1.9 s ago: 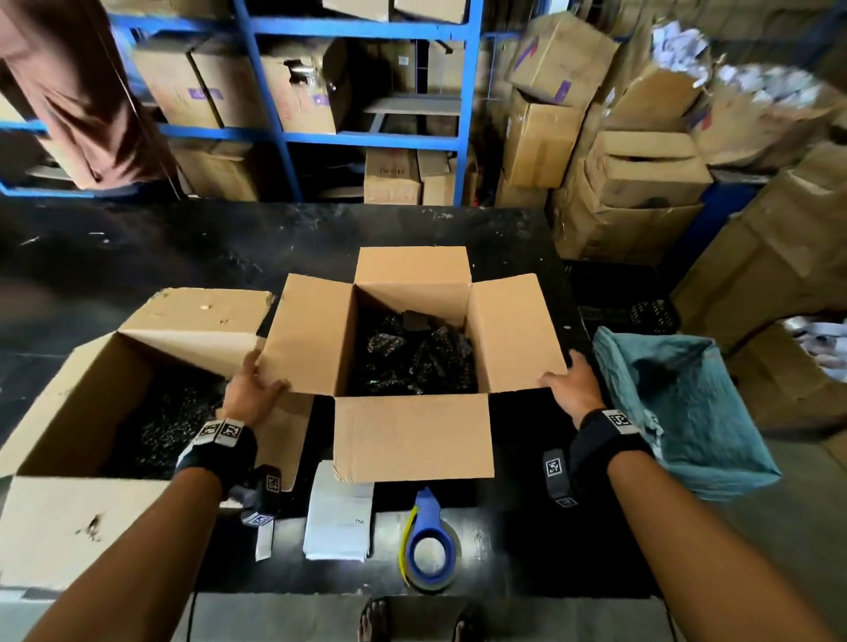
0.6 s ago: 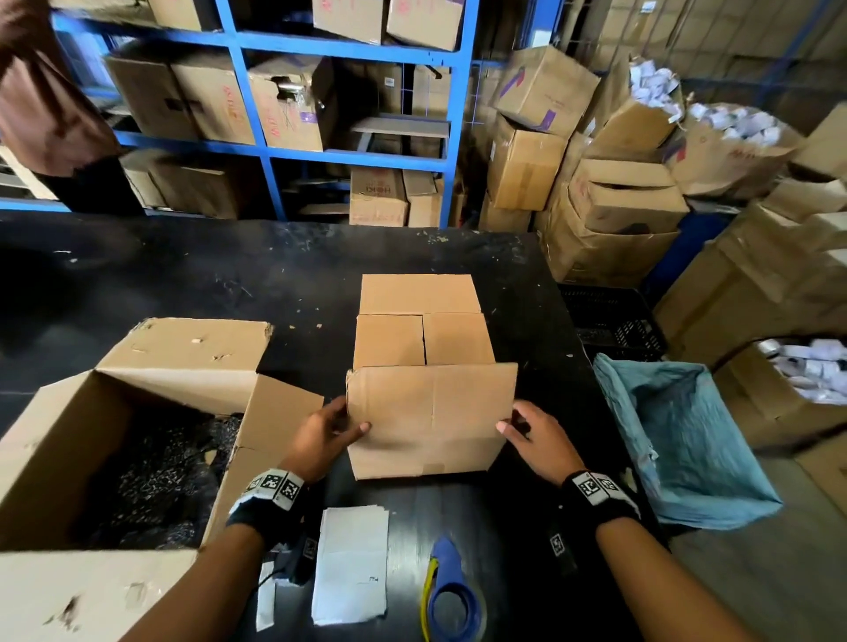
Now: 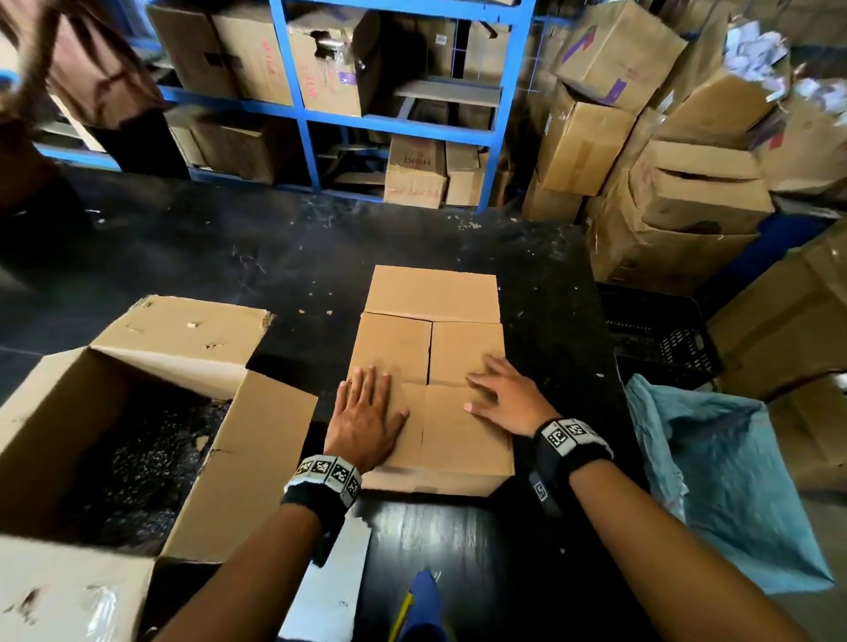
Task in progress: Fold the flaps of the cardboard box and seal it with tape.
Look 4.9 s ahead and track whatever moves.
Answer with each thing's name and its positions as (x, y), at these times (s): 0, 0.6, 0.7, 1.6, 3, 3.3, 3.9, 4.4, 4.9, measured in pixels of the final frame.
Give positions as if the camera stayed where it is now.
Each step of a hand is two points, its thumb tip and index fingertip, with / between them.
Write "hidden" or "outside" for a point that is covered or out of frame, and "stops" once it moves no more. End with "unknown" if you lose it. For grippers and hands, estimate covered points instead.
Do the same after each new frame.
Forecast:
small brown cardboard box: (429, 390) (432, 379) (433, 380) (427, 393) (429, 421) (427, 425) (427, 422) (435, 426) (436, 417)
blue and yellow tape dispenser: (421, 614) (421, 614) (421, 614) (421, 614) (421, 614) (426, 596) (481, 524) (447, 356) (429, 363)
left hand: (405, 406)/(383, 372) (405, 406)/(382, 371) (405, 406)/(383, 371) (411, 404)/(366, 352) (411, 422)/(383, 377) (411, 424)/(383, 377) (411, 421)/(384, 373) (406, 421)/(382, 367) (368, 375)/(368, 363)
right hand: (465, 405)/(467, 372) (440, 288)/(454, 288) (445, 281)/(458, 283) (444, 400)/(445, 365) (471, 565)/(512, 534) (377, 637)/(424, 595) (453, 561)/(468, 530) (443, 397)/(442, 359) (429, 384)/(415, 354)

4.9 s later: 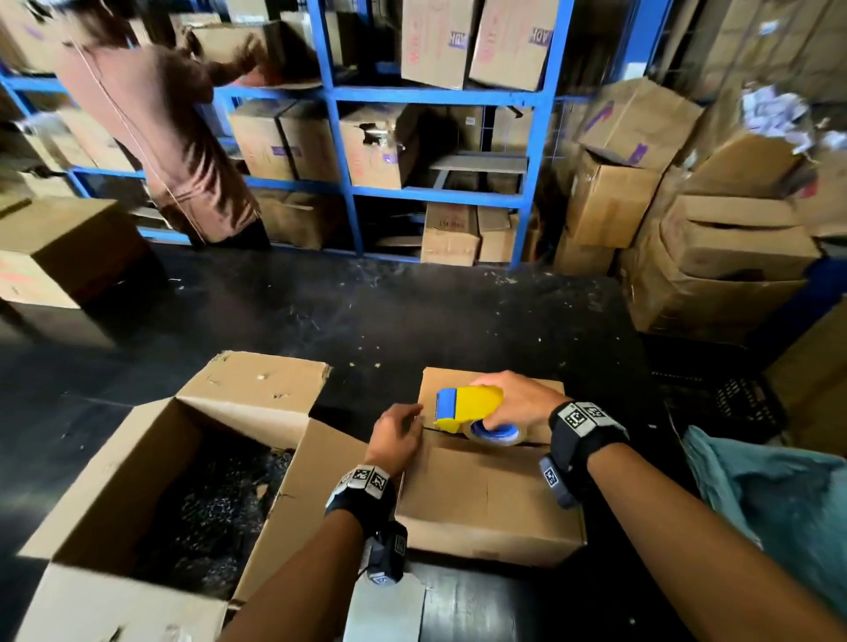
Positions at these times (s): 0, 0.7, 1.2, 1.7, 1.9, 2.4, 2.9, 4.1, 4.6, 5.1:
blue and yellow tape dispenser: (476, 412) (491, 414) (483, 394) (504, 407) (506, 413) (504, 425) (495, 428) stops
left hand: (422, 422)/(421, 410) (445, 418)/(453, 422) (431, 390)/(439, 394) (391, 400)/(396, 409) (396, 404)/(399, 416) (407, 418)/(404, 429) (402, 422)/(400, 432) (432, 440)/(410, 420) (441, 457)/(422, 431) (471, 458)/(445, 413)
right hand: (483, 429)/(468, 401) (501, 431)/(478, 394) (461, 408)/(466, 373) (476, 418)/(476, 389) (475, 425)/(476, 401) (476, 429)/(479, 408) (467, 432)/(480, 421) (466, 437)/(480, 423) (465, 435)/(473, 404) (481, 436)/(482, 409)

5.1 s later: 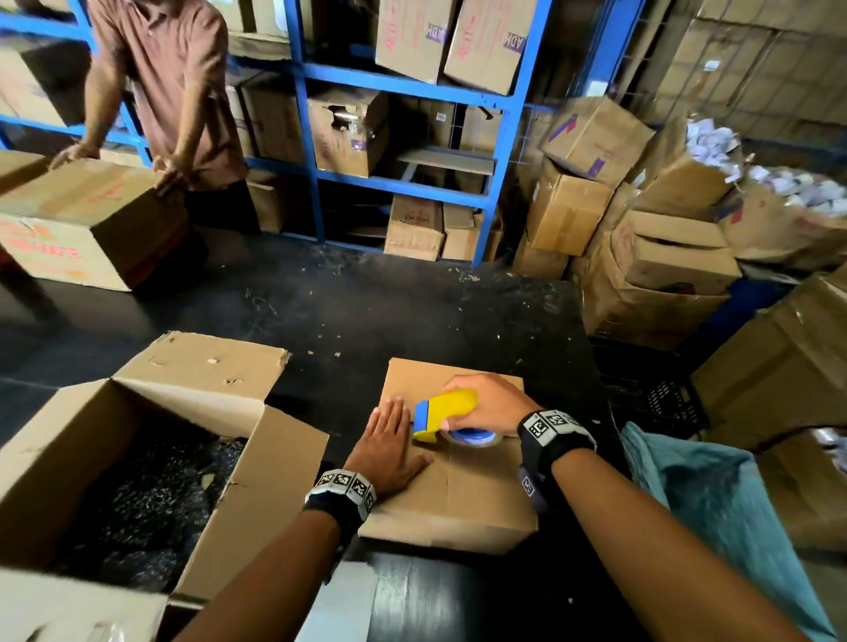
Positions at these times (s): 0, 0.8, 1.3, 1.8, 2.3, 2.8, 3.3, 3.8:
blue and yellow tape dispenser: (453, 416) (506, 414) (550, 428) (546, 430) (547, 431) (606, 437) (579, 452) (568, 523)
left hand: (432, 448)/(406, 404) (432, 454)/(404, 407) (433, 453)/(405, 408) (441, 453)/(408, 408) (508, 473)/(473, 422) (510, 473)/(474, 421) stops
right hand: (443, 426)/(444, 400) (496, 424)/(489, 395) (535, 435)/(525, 408) (529, 436)/(524, 417) (531, 439)/(521, 409) (596, 444)/(583, 412) (555, 462)/(549, 433) (545, 534)/(547, 504)

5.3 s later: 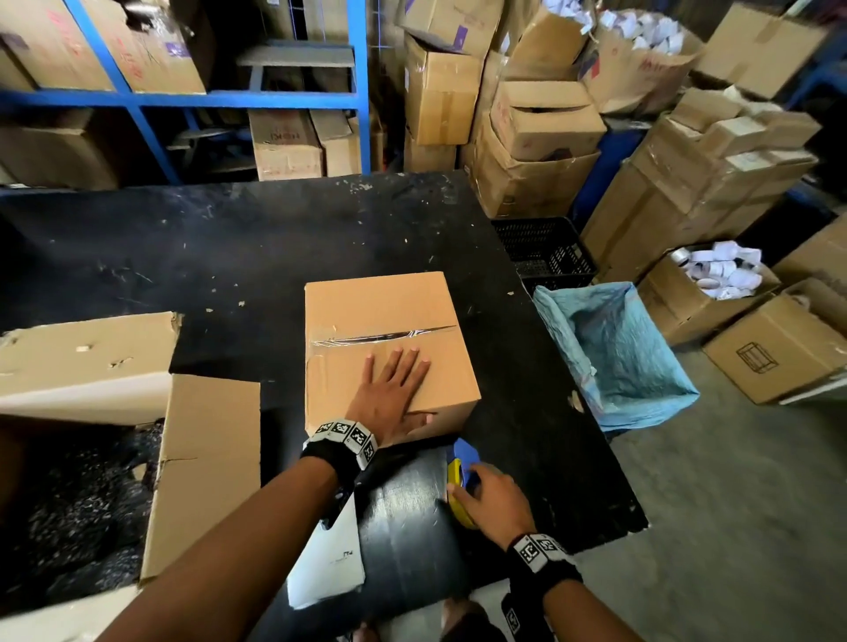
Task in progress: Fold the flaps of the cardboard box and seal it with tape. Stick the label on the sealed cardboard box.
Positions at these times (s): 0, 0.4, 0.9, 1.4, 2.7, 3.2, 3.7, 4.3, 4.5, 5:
small brown cardboard box: (386, 355) (386, 353) (383, 355) (375, 345) (393, 364) (389, 368) (394, 380) stops
white label: (327, 556) (327, 556) (327, 556) (327, 556) (327, 556) (316, 559) (311, 525) (348, 385) (356, 370) (346, 349)
left hand: (433, 415)/(424, 360) (439, 415)/(424, 365) (429, 416)/(419, 361) (406, 428)/(367, 363) (324, 541)/(280, 537) (302, 569)/(289, 570) (287, 512)/(289, 510) (319, 368)/(324, 378) (325, 361)/(329, 371) (313, 348)/(323, 351)
right hand: (451, 483)/(467, 471) (452, 310)/(455, 291) (397, 304)/(391, 271) (412, 318)/(437, 298) (362, 434)/(372, 369) (361, 438)/(372, 369) (363, 409)/(372, 379) (362, 357)/(356, 347) (372, 341)/(363, 336) (367, 327)/(359, 314)

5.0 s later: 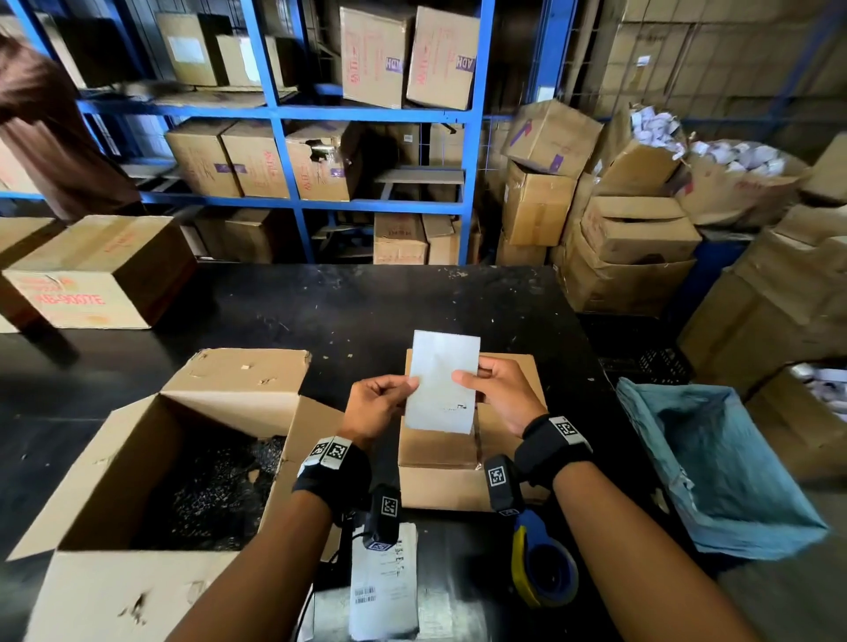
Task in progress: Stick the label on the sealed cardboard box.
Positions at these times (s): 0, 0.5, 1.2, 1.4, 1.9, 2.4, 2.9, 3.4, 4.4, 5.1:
white label: (442, 381) (444, 369) (444, 371) (443, 373) (443, 378) (421, 405) (381, 421) (396, 383) (507, 353) (469, 354)
white label backing paper: hidden hidden hidden hidden hidden hidden hidden (369, 370) (353, 421) (377, 445)
left hand: (415, 381)/(421, 386) (407, 392)/(414, 393) (395, 405)/(405, 408) (395, 405)/(406, 409) (400, 410)/(409, 412) (392, 386)/(405, 391) (392, 378)/(404, 383) (379, 380)/(388, 387) (340, 391)/(347, 404) (386, 453)/(375, 451)
right hand: (458, 371)/(452, 361) (468, 352)/(459, 352) (467, 356)/(459, 354) (468, 357)/(459, 357) (467, 360)/(458, 360) (433, 367)/(435, 359) (401, 376)/(403, 384) (422, 367)/(416, 379) (525, 330)/(512, 321) (494, 328)/(481, 328)

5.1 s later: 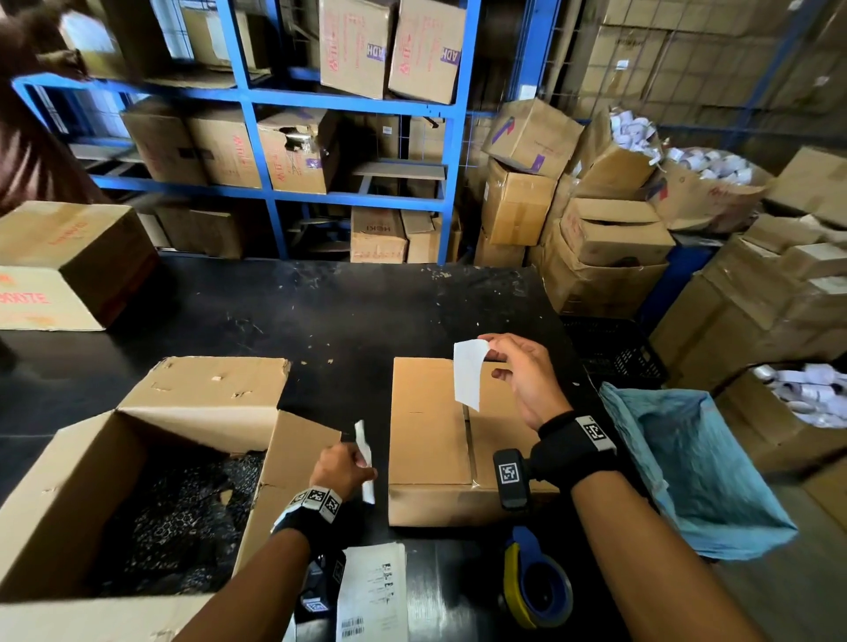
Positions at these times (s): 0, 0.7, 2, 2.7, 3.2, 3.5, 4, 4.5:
white label: (468, 371) (465, 366) (437, 369) (443, 373) (428, 411) (425, 416) stops
left hand: (374, 471)/(362, 469) (382, 471)/(363, 433) (404, 364)/(409, 365) (411, 368)/(412, 374) (404, 397)/(401, 406) (403, 406)/(398, 414) stops
right hand: (494, 342)/(480, 342) (488, 339)/(478, 344) (475, 363)/(472, 355) (476, 369)/(473, 362) (450, 406)/(457, 405) (445, 410)/(454, 409) stops

